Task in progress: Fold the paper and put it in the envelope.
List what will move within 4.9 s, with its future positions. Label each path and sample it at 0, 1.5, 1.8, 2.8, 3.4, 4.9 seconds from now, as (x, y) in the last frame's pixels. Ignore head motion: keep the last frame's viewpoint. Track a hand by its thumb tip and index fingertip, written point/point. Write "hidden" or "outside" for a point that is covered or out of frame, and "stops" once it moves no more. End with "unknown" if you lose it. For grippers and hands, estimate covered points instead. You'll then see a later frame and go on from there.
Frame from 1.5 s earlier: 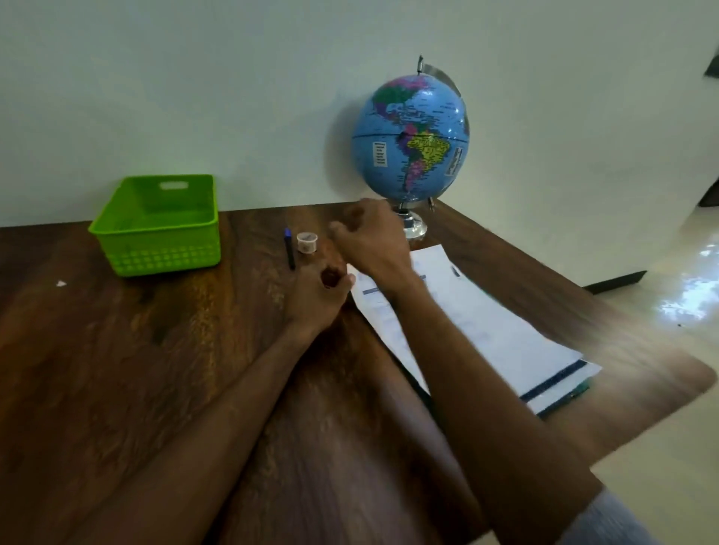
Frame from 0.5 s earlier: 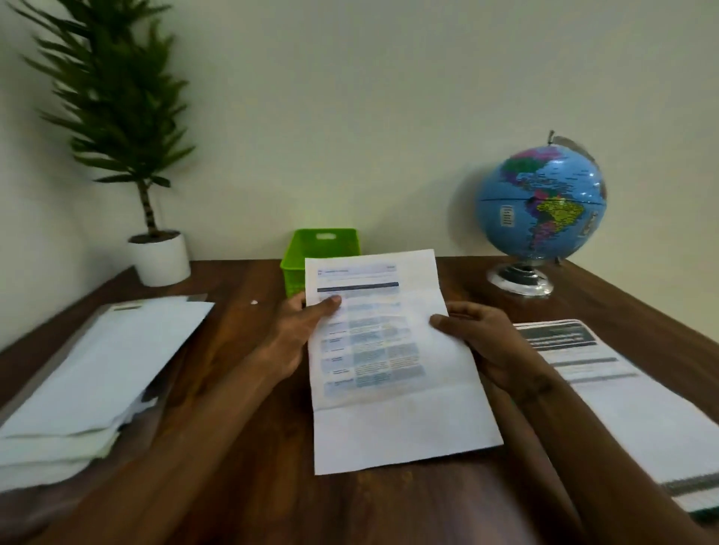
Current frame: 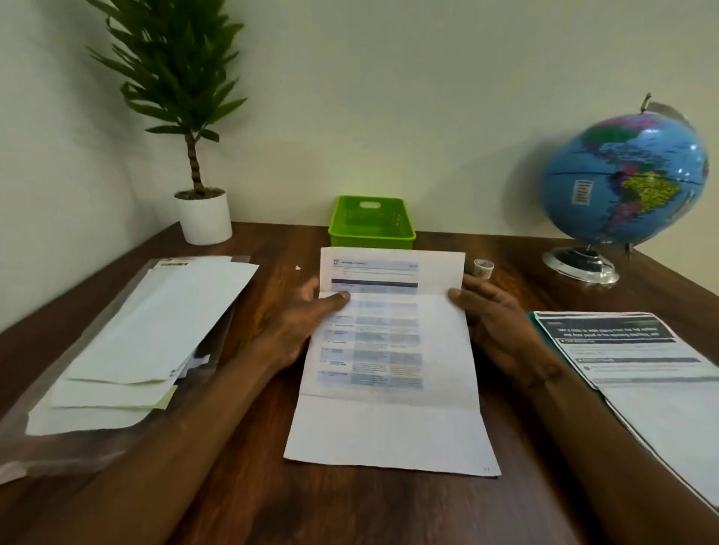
printed sheet of paper: (391, 354) (393, 327) (384, 316) (387, 293) (402, 306) (409, 301)
left hand: (351, 296)/(348, 280) (342, 292)/(346, 289) (335, 288)/(340, 286) (336, 285)/(345, 281) (349, 279)/(364, 277) (360, 311)/(350, 286)
right hand: (451, 296)/(446, 280) (455, 295)/(461, 261) (459, 348)/(434, 300) (449, 308)/(442, 296) (449, 310)/(463, 283) (462, 299)/(470, 276)

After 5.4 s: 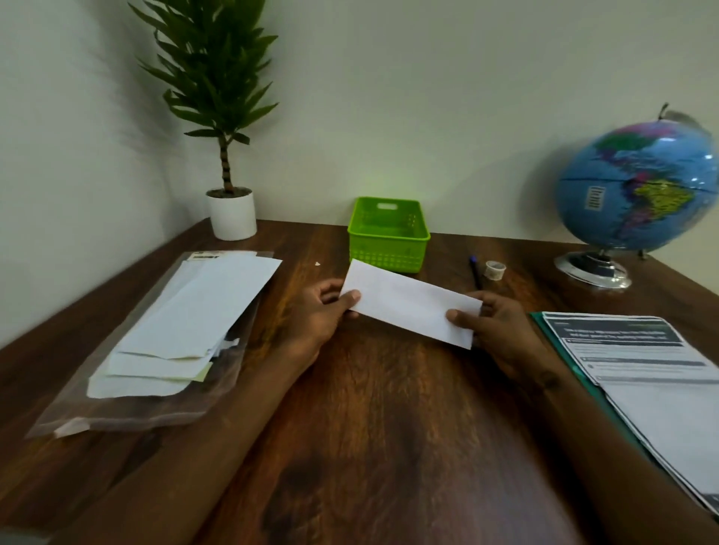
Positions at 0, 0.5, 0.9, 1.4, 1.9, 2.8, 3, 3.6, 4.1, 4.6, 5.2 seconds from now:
printed sheet of paper: (411, 303) (416, 303) (398, 315) (398, 309) (401, 315) (427, 309) (432, 307) (451, 357) (484, 421) (474, 401) (447, 392)
white envelope with yellow-edged flap: (202, 306) (202, 306) (202, 306) (213, 297) (253, 280) (362, 308) (363, 326) (366, 336) (368, 334) (360, 329) (362, 329)
left hand: (358, 293)/(352, 282) (344, 288)/(339, 281) (277, 299)/(246, 278) (235, 303)/(211, 306) (294, 269)/(276, 273) (326, 309)/(316, 309) (390, 345)/(359, 319) (382, 378)/(370, 353) (373, 376)/(374, 349) (388, 360)/(380, 351) (398, 359)/(386, 351)
right hand: (446, 314)/(451, 301) (444, 317)/(452, 306) (438, 326)/(434, 315) (425, 329)/(425, 313) (423, 327)/(420, 315) (440, 318)/(441, 309) (451, 314)/(451, 304) (497, 379)/(488, 353) (542, 436)/(514, 409) (528, 423)/(511, 400) (473, 398)/(474, 369)

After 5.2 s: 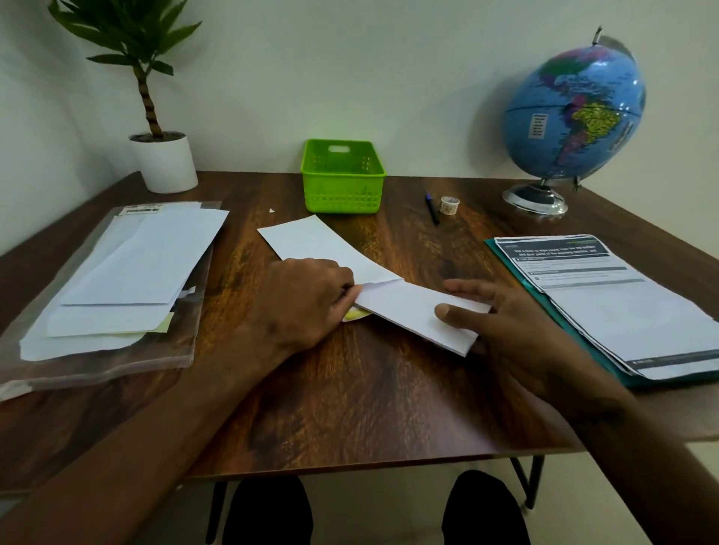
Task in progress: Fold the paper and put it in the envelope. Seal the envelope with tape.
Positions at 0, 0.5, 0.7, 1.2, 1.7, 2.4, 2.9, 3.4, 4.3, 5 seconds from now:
printed sheet of paper: (413, 309) (386, 305) (385, 299) (370, 293) (394, 281) hidden hidden hidden hidden hidden
white envelope with yellow-edged flap: (326, 258) (331, 256) (335, 257) (328, 257) (326, 256) (321, 252) (354, 235) (410, 315) (387, 259) (367, 181)
left hand: (365, 284)/(352, 281) (358, 278)/(348, 278) (361, 277)/(353, 276) (366, 277)/(354, 277) (372, 282)/(359, 285) (363, 268)/(347, 265) (387, 186)/(379, 156) (368, 217)/(369, 203) (360, 160)/(358, 146) (376, 129)/(364, 107)
right hand: (438, 309)/(436, 286) (450, 333)/(440, 302) (417, 309)/(425, 288) (386, 296)/(385, 284) (370, 280)/(397, 260) (404, 247)/(386, 262) (410, 230)/(406, 210) (410, 217)/(404, 207) (416, 163)/(416, 153) (408, 130)/(417, 119)

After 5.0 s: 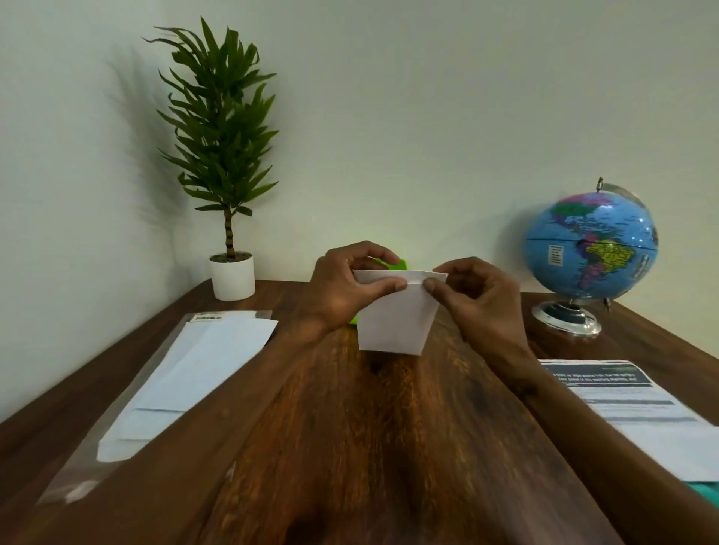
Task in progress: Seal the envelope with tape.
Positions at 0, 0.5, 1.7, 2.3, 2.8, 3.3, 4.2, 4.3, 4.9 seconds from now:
white envelope with yellow-edged flap: (397, 311) (402, 320) (419, 424) stops
small tape roll: (476, 322) (476, 322) (476, 322) (478, 321) (468, 319) (453, 346) (444, 363) (444, 364) (443, 377)
left hand: (403, 281)/(394, 263) (381, 304)/(383, 293) (432, 344)/(450, 335) (435, 343)/(452, 332) (435, 328)/(439, 323) (440, 340)/(443, 335) (438, 364)/(442, 350) (436, 365)/(442, 349) (440, 374)/(445, 359)
right hand: (430, 280)/(438, 270) (439, 304)/(435, 292) (465, 363)/(464, 370) (478, 328)/(486, 314) (468, 327)/(467, 324) (457, 355)/(455, 353) (443, 381)/(449, 360) (441, 380)/(446, 355) (454, 370)/(450, 360)

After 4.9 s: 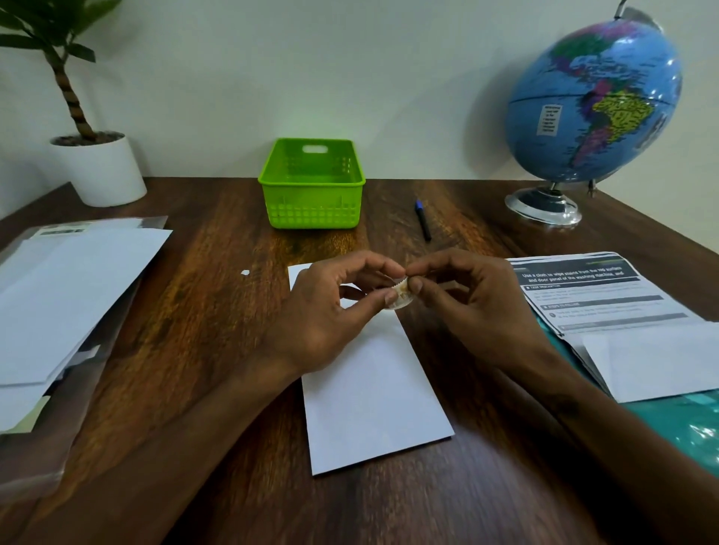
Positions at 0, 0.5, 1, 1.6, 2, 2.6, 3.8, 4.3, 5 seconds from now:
small tape roll: (399, 294) (399, 297) (393, 294) (387, 291) (387, 296) (386, 290) (462, 237) stops
small piece of patterned tape: hidden hidden hidden hidden hidden hidden (469, 245) (347, 250) (381, 241)
left hand: (393, 291)/(401, 270) (388, 309)/(398, 275) (382, 305)/(393, 271) (376, 303)/(387, 269) (378, 305)/(392, 274) (377, 298)/(390, 270) (423, 195)/(420, 219) (342, 251)/(338, 237) (351, 278)/(338, 262)
right hand: (414, 283)/(408, 270) (414, 281)/(410, 272) (415, 286)/(408, 277) (414, 290)/(407, 282) (406, 299)/(407, 253) (405, 298)/(411, 264) (474, 240)/(499, 226) (344, 250)/(367, 226) (390, 240)/(407, 230)

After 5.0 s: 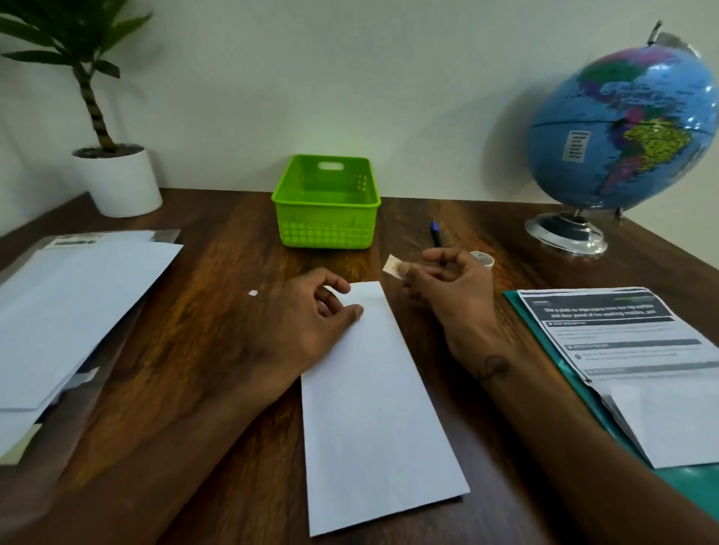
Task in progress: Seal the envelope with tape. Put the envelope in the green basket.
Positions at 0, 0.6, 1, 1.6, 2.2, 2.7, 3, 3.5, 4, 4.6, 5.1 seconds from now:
white envelope with yellow-edged flap: (371, 393) (371, 393) (371, 393) (371, 393) (371, 393) (371, 393) (354, 416) (353, 403) (343, 313) (332, 196) (332, 178)
small piece of patterned tape: (395, 267) (373, 292) (370, 294) (370, 294) (370, 296) (366, 305) (354, 307) (356, 297) (372, 208) (362, 90) hidden
left hand: (362, 306)/(349, 289) (365, 316)/(351, 301) (365, 306)/(366, 273) (359, 305)/(369, 280) (344, 304)/(357, 282) (299, 295)/(277, 315) (307, 301)/(282, 294) (329, 358)/(315, 355) (308, 273)/(296, 252) (311, 203)/(303, 194) (298, 169)/(284, 158)
right hand: (404, 267)/(423, 257) (378, 288)/(395, 272) (371, 292)/(391, 269) (372, 290)/(393, 269) (399, 299)/(378, 294) (325, 534)/(418, 432) (326, 525)/(403, 413) (322, 506)/(382, 413) (401, 390)/(406, 364) (377, 248)/(379, 236) (355, 179)/(351, 178)

